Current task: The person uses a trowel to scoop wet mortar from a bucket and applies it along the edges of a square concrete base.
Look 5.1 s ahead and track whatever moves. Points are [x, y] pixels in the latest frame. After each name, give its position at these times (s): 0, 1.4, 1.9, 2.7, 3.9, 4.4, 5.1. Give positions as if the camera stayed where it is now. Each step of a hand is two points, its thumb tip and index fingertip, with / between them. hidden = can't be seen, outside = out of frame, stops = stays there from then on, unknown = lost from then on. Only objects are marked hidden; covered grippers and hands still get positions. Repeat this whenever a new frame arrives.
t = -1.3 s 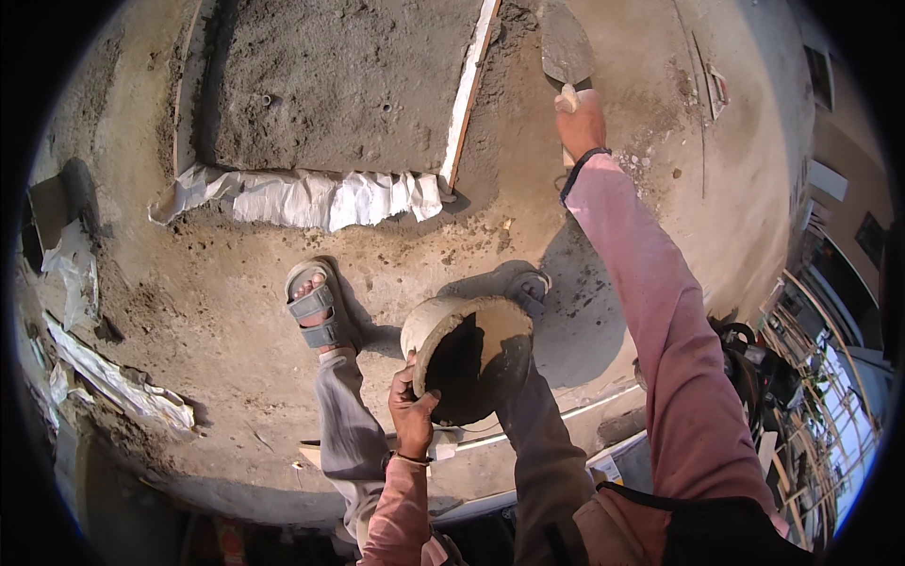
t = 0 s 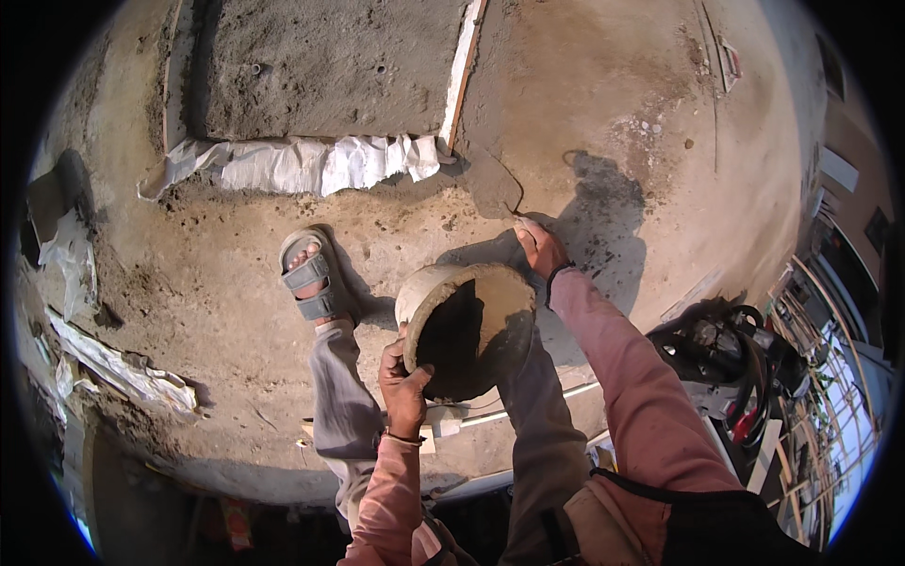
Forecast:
metal trowel with wooden handle: [498, 194] outside outside outside [493, 196] [509, 219] [503, 189]
mortar bucket: [467, 330] [462, 321] [462, 319] [465, 322] [451, 328] [439, 320] [428, 313]
left hand: [430, 373]/[417, 341] [428, 369]/[414, 337] [427, 366]/[409, 332] [428, 366]/[412, 335] [416, 369]/[401, 340] [406, 366]/[386, 336] [398, 361]/[373, 339]
right hand: [523, 229]/[521, 217] outside/[538, 13] [561, 24]/[555, 28] [554, 1]/[552, 11] [509, 236]/[510, 218] [535, 257]/[535, 241] [537, 239]/[540, 218]

